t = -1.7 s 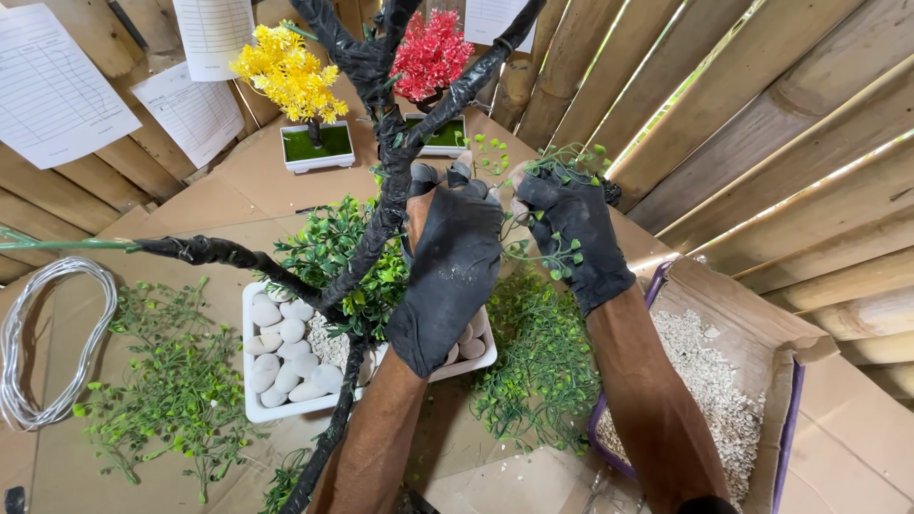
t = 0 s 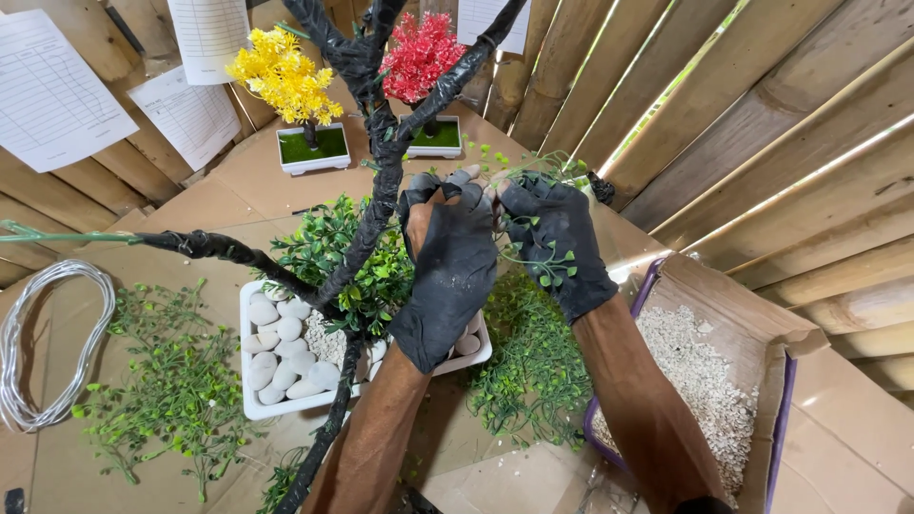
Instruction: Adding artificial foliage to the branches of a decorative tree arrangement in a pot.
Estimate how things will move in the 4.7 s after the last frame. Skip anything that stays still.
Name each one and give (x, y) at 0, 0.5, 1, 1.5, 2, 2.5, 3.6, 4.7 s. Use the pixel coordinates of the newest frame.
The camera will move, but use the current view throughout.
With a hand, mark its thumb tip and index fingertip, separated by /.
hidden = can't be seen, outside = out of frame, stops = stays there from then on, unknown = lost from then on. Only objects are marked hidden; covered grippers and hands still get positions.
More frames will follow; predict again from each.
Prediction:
green artificial leaf sprig: (543, 221) (530, 238) stops
green artificial leaf sprig: hidden (379, 444) (379, 444) (379, 444) (379, 444) (359, 455) (418, 461) (540, 437)
left hand: (462, 223)/(476, 197) (482, 318)/(505, 304) unknown
right hand: (535, 186)/(536, 191) (532, 267)/(520, 247) (526, 438)/(509, 449) (411, 477)/(416, 455) (366, 505)/(392, 481) (370, 479)/(395, 479) (445, 455)/(448, 456) (489, 459)/(516, 478)

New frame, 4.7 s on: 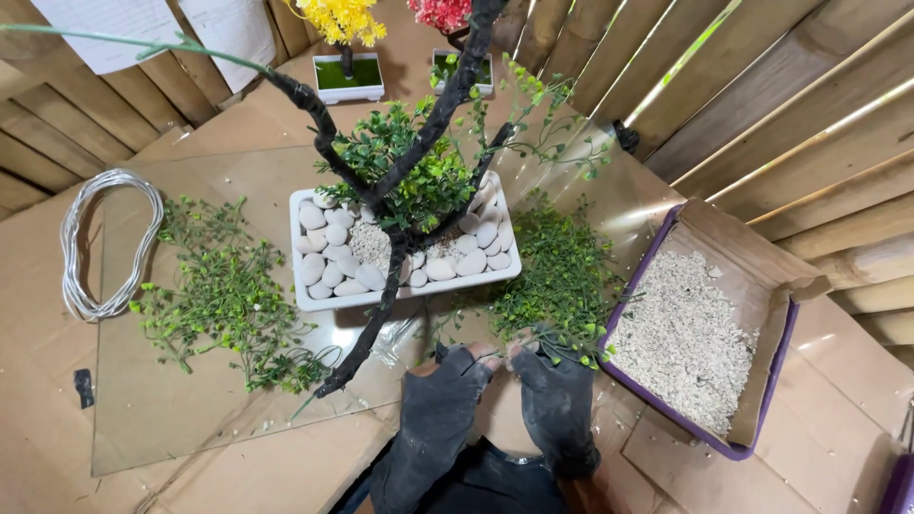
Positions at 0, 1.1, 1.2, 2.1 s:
green artificial leaf sprig: (560, 341) (662, 263) (688, 230) (553, 164)
left hand: (490, 372)/(490, 356) (548, 274)/(561, 256) (553, 251)/(547, 226) (516, 180)/(505, 144)
right hand: (516, 352)/(540, 367) (623, 257)/(628, 281) (647, 219)/(639, 224) (555, 137)/(540, 123)

